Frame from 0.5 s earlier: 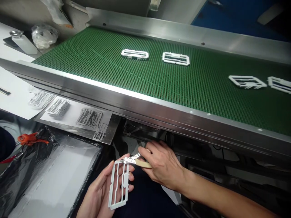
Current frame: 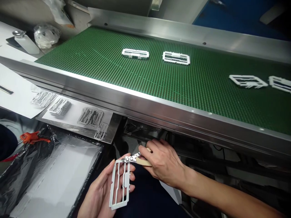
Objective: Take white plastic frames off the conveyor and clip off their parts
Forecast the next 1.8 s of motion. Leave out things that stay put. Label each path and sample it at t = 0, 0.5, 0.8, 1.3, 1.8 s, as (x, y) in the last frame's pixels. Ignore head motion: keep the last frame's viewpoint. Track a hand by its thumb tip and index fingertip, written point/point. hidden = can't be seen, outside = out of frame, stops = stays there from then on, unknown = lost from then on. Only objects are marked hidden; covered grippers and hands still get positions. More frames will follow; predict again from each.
beige-handled cutting pliers: (136, 159) (136, 160) (140, 154) (135, 173) (139, 168)
white plastic frame: (120, 184) (119, 184) (120, 182) (122, 169) (121, 164)
left hand: (118, 165)/(129, 158) (117, 166)/(127, 157) (113, 161)/(122, 152) (112, 154)/(116, 151) (112, 153)/(112, 153)
right hand: (143, 156)/(143, 154) (142, 157)/(144, 157) (142, 156)/(143, 156) (133, 179)/(134, 171) (135, 175)/(136, 168)

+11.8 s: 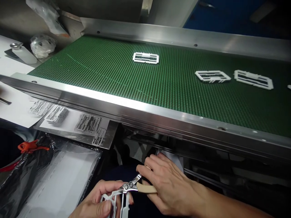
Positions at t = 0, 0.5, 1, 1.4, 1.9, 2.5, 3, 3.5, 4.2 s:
beige-handled cutting pliers: (137, 187) (136, 186) (141, 173) (133, 180) (133, 184) (131, 184) (132, 175) (129, 164) (122, 168)
white plastic frame: hidden (104, 204) (100, 202) (109, 200) (109, 201) (107, 197) (108, 196) (109, 196) (102, 175)
white plastic frame: hidden (118, 205) (116, 196) (118, 180) (120, 183) (118, 182) (118, 179) (118, 178) (113, 171)
right hand: (150, 189)/(142, 179) (148, 184)/(146, 182) (142, 183)/(140, 178) (125, 194)/(126, 187) (130, 194)/(132, 180) (128, 191)/(132, 183) (127, 178)/(136, 185) (118, 181)/(124, 176) (114, 182)/(116, 168)

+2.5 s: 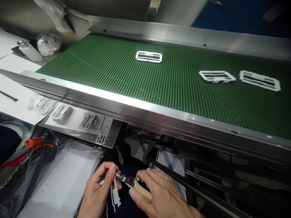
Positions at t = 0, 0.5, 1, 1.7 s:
beige-handled cutting pliers: (136, 185) (138, 176) (135, 165) (127, 169)
white plastic frame: (113, 197) (114, 196) (114, 196) (107, 175)
white plastic frame: (124, 182) (124, 179) (124, 178) (118, 170)
left hand: (117, 164)/(119, 171) (116, 163)/(121, 171) (115, 157)/(120, 157) (96, 154)/(107, 148)
right hand: (133, 191)/(136, 183) (133, 179)/(141, 186) (124, 181)/(129, 176) (119, 182)/(121, 167)

